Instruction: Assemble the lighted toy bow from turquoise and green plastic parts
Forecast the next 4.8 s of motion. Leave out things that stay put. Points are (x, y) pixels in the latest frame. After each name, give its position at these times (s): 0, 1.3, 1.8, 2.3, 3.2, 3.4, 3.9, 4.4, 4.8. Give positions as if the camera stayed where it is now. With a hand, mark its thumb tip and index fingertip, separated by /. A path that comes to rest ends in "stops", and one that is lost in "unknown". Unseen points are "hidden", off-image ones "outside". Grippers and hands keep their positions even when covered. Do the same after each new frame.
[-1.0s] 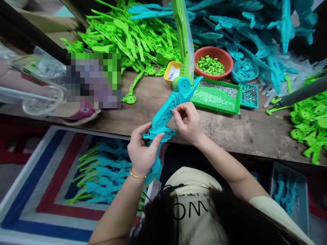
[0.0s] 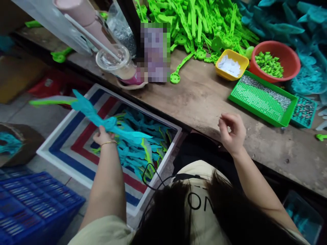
turquoise bow body half-shell: hidden hidden (304, 244) (287, 157) (237, 125) (238, 126) (237, 127) (236, 127) (251, 127)
thin wires with LEDs: hidden hidden hidden (305, 142) (232, 117) (232, 117) (236, 117) (265, 111) (280, 114)

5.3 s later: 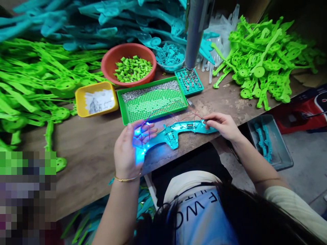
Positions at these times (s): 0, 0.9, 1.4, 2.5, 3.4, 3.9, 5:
thin wires with LEDs: (163, 117) (178, 120) (198, 113) (185, 121) (187, 120) (187, 119) (192, 117)
left hand: (133, 123)/(144, 122) (171, 134)/(164, 124) (170, 137)/(175, 132) (168, 133)/(167, 130) (170, 140)/(175, 136) (165, 141)/(172, 140) (167, 143)/(167, 140)
right hand: (206, 123)/(203, 119) (191, 117)/(188, 118) (234, 87)/(229, 88) (171, 136)/(172, 133) (174, 137)/(174, 138) (173, 133)/(174, 134) (180, 129)/(183, 129)

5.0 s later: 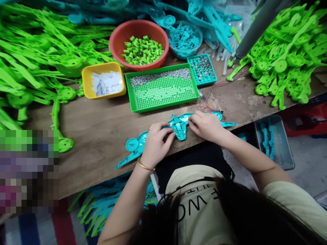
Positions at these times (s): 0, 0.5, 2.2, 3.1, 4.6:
turquoise bow body half-shell: (178, 126) (176, 126) (188, 126) (203, 116) (203, 116)
thin wires with LEDs: (202, 109) (202, 108) (200, 109) (147, 123) (183, 114)
green bow limb with round hub: (56, 123) (56, 123) (56, 123) (44, 130) (134, 124)
left hand: (175, 133)/(174, 131) (171, 132)/(170, 131) (96, 142)/(89, 150) (90, 144)/(75, 141) (161, 139)/(163, 128)
right hand: (189, 120)/(191, 121) (181, 126)/(183, 126) (211, 126)/(214, 107) (133, 129)/(131, 130) (181, 115)/(179, 114)

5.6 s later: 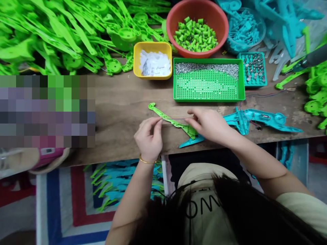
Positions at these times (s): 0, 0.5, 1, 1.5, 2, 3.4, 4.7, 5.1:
thin wires with LEDs: (176, 120) (172, 114) (170, 121) (173, 121) (175, 121) (180, 126) (179, 126) (183, 129)
green bow limb with round hub: (170, 120) (169, 120) (167, 118) (170, 118) (172, 118) (176, 127) stops
left hand: (161, 122)/(163, 119) (157, 114)/(160, 114) (158, 114)/(161, 114) (161, 116)/(165, 116) (163, 123)/(168, 114) (176, 125)/(179, 125) stops
right hand: (186, 119)/(187, 115) (182, 114)/(183, 115) (175, 129)/(174, 126) (181, 129)/(181, 127) (181, 128)/(181, 127) (184, 127)/(184, 129) (181, 129)/(183, 129) (189, 136)/(190, 139)

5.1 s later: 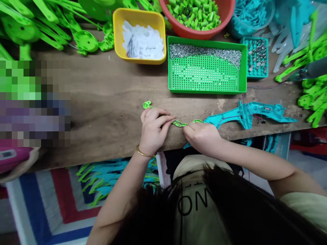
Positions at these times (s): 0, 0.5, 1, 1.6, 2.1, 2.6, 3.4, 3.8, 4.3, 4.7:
thin wires with LEDs: (179, 124) (187, 125) (190, 124) (194, 125) (196, 127) (198, 127) (199, 127) (202, 126) (205, 125) (207, 122)
left hand: (172, 118)/(175, 119) (181, 134)/(186, 127) (182, 133)/(186, 127) (187, 132)/(192, 130) (188, 132)/(193, 129) (188, 132)/(193, 130) (188, 134)/(193, 130) (203, 143)/(199, 130) (202, 143)/(199, 129) (213, 142)/(205, 127)
right hand: (187, 131)/(187, 134) (191, 127)/(192, 127) (200, 121)/(201, 121) (203, 123)/(203, 124) (204, 130)/(204, 131) (207, 126)/(206, 125) (208, 123)/(208, 125) (208, 123)/(207, 124) (213, 121)/(212, 123) (210, 120)/(209, 121)

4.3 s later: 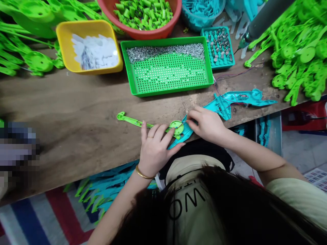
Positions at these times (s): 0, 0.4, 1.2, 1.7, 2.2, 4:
thin wires with LEDs: (179, 125) (182, 121) (186, 119) (188, 119) (194, 116) (192, 114)
green bow limb with round hub: (149, 126) (148, 125) (149, 125) (149, 125) (150, 125) (158, 119)
left hand: (182, 143)/(176, 130) (191, 141)/(180, 126) (194, 135)/(188, 122) (193, 135)/(188, 122) (194, 135)/(189, 122) (146, 131)/(145, 121)
right hand: (188, 119)/(189, 121) (186, 119)/(186, 120) (192, 119)/(192, 119) (193, 115)/(194, 115) (204, 108)/(203, 109) unknown

